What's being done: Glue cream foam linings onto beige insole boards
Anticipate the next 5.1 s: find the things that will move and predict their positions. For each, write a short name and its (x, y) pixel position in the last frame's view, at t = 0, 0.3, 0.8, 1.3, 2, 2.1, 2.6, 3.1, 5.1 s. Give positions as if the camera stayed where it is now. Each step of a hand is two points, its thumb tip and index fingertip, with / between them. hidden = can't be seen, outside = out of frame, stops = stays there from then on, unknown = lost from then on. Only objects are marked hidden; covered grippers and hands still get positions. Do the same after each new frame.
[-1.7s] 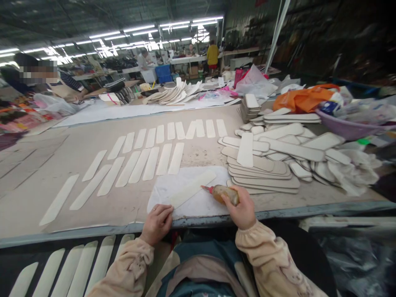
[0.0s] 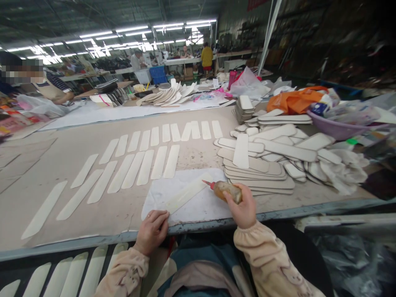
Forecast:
glue squeeze bottle with red nozzle: (226, 191) (227, 184) (234, 190) (227, 189) (237, 193) (243, 192) (251, 194) (249, 194) (265, 192)
cream foam lining strip: (187, 193) (188, 194) (189, 192) (187, 196) (188, 194) (188, 193) (185, 189) (184, 189) (185, 157)
left hand: (166, 220)/(171, 215) (166, 220)/(171, 215) (166, 220)/(171, 215) (166, 221)/(171, 216) (165, 217)/(166, 209) (163, 211)/(164, 204) (157, 203)/(160, 193) (157, 200)/(159, 199) (186, 174)/(184, 172)
right hand: (227, 192)/(234, 185) (227, 184)/(234, 179) (234, 190)/(240, 185) (227, 190)/(234, 184) (238, 194)/(245, 187) (245, 192)/(253, 186) (252, 194)/(260, 187) (250, 194)/(258, 187) (272, 193)/(279, 186)

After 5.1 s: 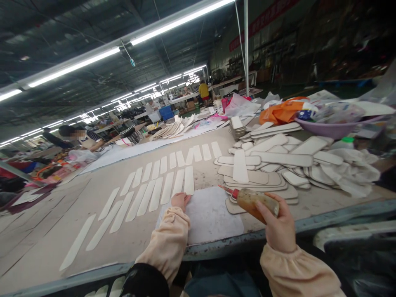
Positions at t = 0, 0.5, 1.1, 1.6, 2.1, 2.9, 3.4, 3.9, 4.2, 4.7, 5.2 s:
glue squeeze bottle with red nozzle: (255, 203) (279, 196) (287, 195) (275, 198) (218, 222) (191, 237) (224, 214) (199, 233) (191, 237) (203, 237) (229, 216)
cream foam lining strip: (240, 166) (240, 166) (240, 163) (220, 178) (191, 227) (197, 220) stops
left hand: (190, 196)/(188, 194) (211, 185)/(210, 185) (244, 175)/(238, 175) (208, 193)/(209, 195) (171, 243)/(175, 242) (171, 250)/(175, 245) stops
right hand: (259, 203)/(268, 196) (284, 196)/(293, 192) (291, 194)/(302, 191) (281, 196)/(289, 193) (220, 223)/(226, 212) (195, 239)/(195, 231) (225, 214)/(229, 208) (201, 234)/(203, 224) (193, 237)/(195, 229) (204, 238)/(206, 229) (228, 218)/(232, 210)

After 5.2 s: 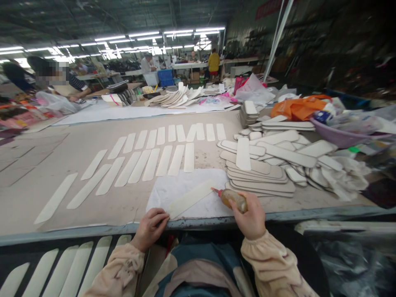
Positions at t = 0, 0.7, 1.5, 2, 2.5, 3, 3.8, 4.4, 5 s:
glue squeeze bottle with red nozzle: (233, 200) (196, 221) (219, 199) (231, 192) (236, 195) (223, 203) (252, 193) (272, 192) (278, 192)
cream foam lining strip: (190, 199) (192, 198) (187, 200) (188, 200) (189, 200) (190, 199) (194, 184) (200, 133) (201, 155)
left hand: (164, 221)/(167, 219) (165, 220)/(167, 219) (165, 219)/(167, 219) (166, 217)/(164, 211) (166, 216)/(165, 211) (166, 216)/(165, 210) (176, 193)/(175, 189) (205, 135)/(203, 133) (201, 166)/(199, 166)
right hand: (231, 201)/(236, 194) (197, 222)/(200, 214) (221, 201)/(226, 194) (233, 192)/(239, 187) (235, 194)/(242, 188) (223, 203)/(229, 194) (256, 193)/(264, 188) (279, 192)/(283, 187) (285, 191)/(289, 188)

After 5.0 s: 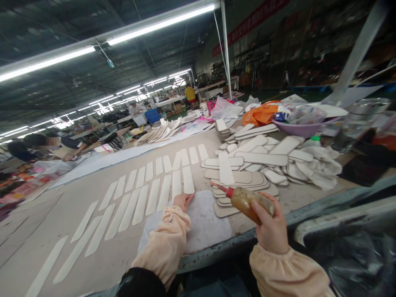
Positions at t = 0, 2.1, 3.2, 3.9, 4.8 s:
glue squeeze bottle with red nozzle: (251, 203) (269, 197) (199, 236) (174, 254) (209, 223)
cream foam lining strip: (226, 168) (225, 164) (175, 238) (182, 229) (177, 235)
left hand: (187, 191)/(187, 192) (229, 179)/(225, 178) (155, 267)/(161, 259) (156, 268)/(161, 261) (156, 267)/(160, 263)
right hand: (254, 201)/(261, 195) (275, 196)/(280, 193) (200, 239)/(206, 225) (178, 256)/(178, 249) (208, 224)/(213, 217)

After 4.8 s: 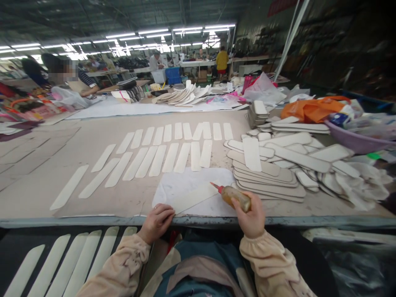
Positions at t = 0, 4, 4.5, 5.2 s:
glue squeeze bottle with red nozzle: (235, 198) hidden hidden (211, 212)
cream foam lining strip: (194, 197) hidden hidden (201, 193)

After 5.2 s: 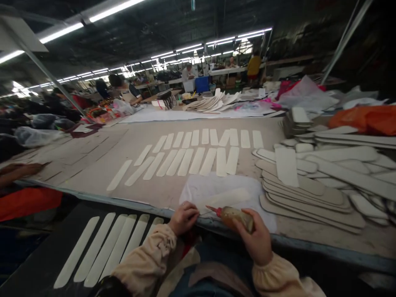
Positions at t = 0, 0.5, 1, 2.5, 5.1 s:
glue squeeze bottle with red nozzle: (236, 219) (226, 219) (238, 218) (275, 206) hidden
cream foam lining strip: (225, 198) (223, 200) (223, 199) (222, 200) (154, 186)
left hand: (197, 214)/(200, 214) (198, 214)/(200, 213) (198, 214)/(200, 213) (200, 212)/(201, 214) (129, 194)/(132, 194)
right hand: (237, 219)/(243, 211) (228, 220)/(231, 213) (239, 219)/(242, 213) (275, 205)/(284, 201) unknown

